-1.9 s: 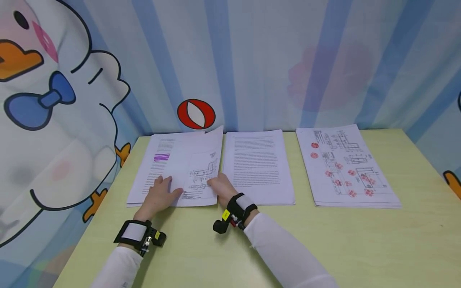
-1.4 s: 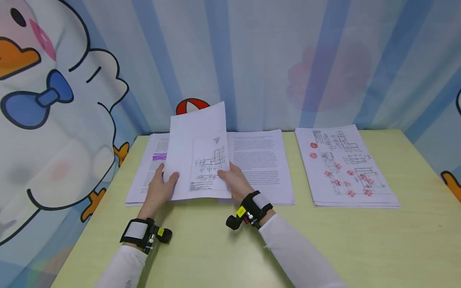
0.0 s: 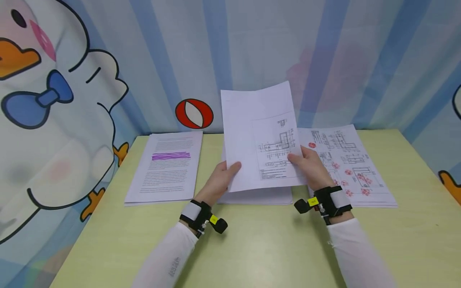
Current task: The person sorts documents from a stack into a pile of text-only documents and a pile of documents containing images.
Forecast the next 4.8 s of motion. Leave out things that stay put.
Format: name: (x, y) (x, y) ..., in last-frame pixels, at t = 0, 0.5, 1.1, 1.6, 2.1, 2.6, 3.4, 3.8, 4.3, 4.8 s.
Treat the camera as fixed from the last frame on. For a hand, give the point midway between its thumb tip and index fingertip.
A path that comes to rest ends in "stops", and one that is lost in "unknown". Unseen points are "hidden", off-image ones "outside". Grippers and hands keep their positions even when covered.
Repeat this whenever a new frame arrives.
sheet with small technical drawing: (261, 138) (291, 135) (320, 143) (336, 156) (338, 163) stops
left hand: (241, 161) (262, 166) (285, 171) (299, 176) (306, 182) (303, 190) (264, 160) (218, 154) (177, 166) (154, 180)
right hand: (283, 149) (314, 147) (342, 152) (357, 160) (367, 165) (361, 165) (321, 147) (290, 146) (258, 153) (226, 164)

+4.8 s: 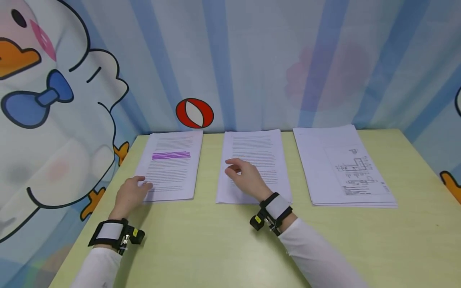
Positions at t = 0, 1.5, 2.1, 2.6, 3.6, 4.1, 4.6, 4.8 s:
text sheet with purple highlighting: (166, 165) (176, 165) (188, 165) (198, 151) (251, 155) (254, 164) stops
left hand: (154, 179) (166, 177) (176, 178) (176, 164) (228, 170) (225, 174) (219, 173) (209, 167)
right hand: (226, 164) (205, 169) (203, 172) (219, 163) (273, 165) (280, 170) (282, 169) (274, 159)

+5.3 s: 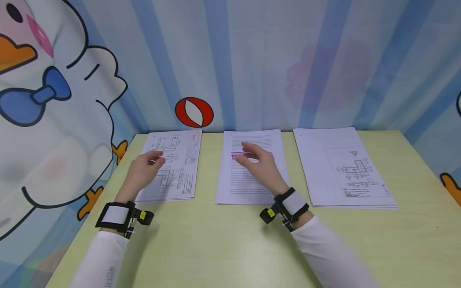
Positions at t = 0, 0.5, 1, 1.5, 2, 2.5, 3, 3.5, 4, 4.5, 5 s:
sheet with technical drawings and faint red stamp: (166, 165) (166, 165) (166, 165) (174, 165) (183, 167) (191, 166) (206, 162) (225, 148) (266, 138) (308, 140) (336, 154)
left hand: (169, 156) (157, 171) (161, 176) (164, 177) (172, 178) (178, 178) (189, 173) (198, 162) (237, 156) (275, 160) (297, 173)
right hand: (238, 150) (212, 161) (202, 169) (204, 168) (199, 174) (200, 171) (220, 169) (242, 160) (284, 151) (327, 151) (360, 160)

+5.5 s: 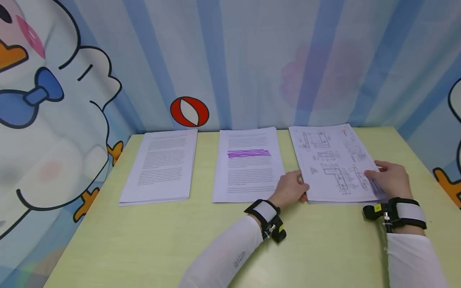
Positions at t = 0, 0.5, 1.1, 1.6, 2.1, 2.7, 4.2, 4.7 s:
plain text sheet: (161, 165) (161, 165) (161, 165) (161, 165) (161, 165) (161, 165) (168, 163) (172, 162)
left hand: (302, 181) (303, 183) (289, 166) (258, 154) (201, 151) (143, 167) (154, 176) (158, 177)
right hand: (361, 165) (357, 163) (337, 153) (304, 146) (271, 144) (225, 154) (202, 167) (201, 168)

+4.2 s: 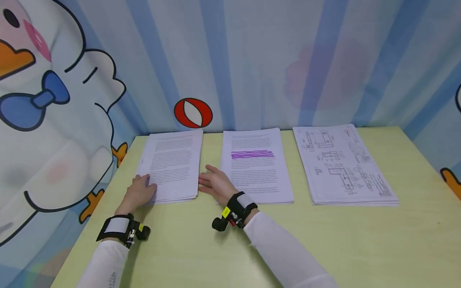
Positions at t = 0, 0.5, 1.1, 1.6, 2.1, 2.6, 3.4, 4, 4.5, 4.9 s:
plain text sheet: (171, 164) (176, 164) (182, 164) (190, 165) (211, 159) (231, 162) (255, 161) (258, 164) stops
left hand: (158, 177) (162, 178) (165, 180) (172, 175) (189, 169) (223, 177) (246, 176) (245, 173) (214, 165) (171, 167)
right hand: (206, 168) (205, 169) (202, 175) (215, 170) (234, 162) (253, 166) (279, 171) (288, 170) (259, 162) (227, 163)

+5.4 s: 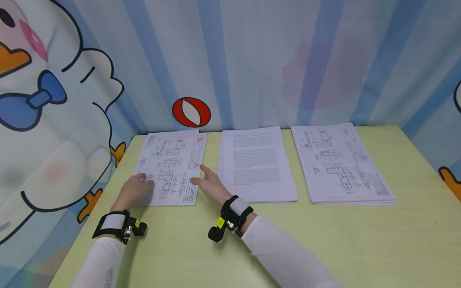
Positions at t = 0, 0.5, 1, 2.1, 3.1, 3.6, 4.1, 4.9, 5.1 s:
sheet with technical drawings and red stamp: (171, 167) (172, 167) (179, 168) (210, 148) (277, 138) (323, 140) (338, 154) (337, 160) (337, 160)
left hand: (154, 176) (159, 175) (164, 177) (186, 162) (260, 158) (287, 165) (306, 176) (306, 189) (302, 179)
right hand: (199, 169) (203, 167) (196, 173) (234, 158) (305, 149) (345, 152) (363, 160) (363, 165) (360, 159)

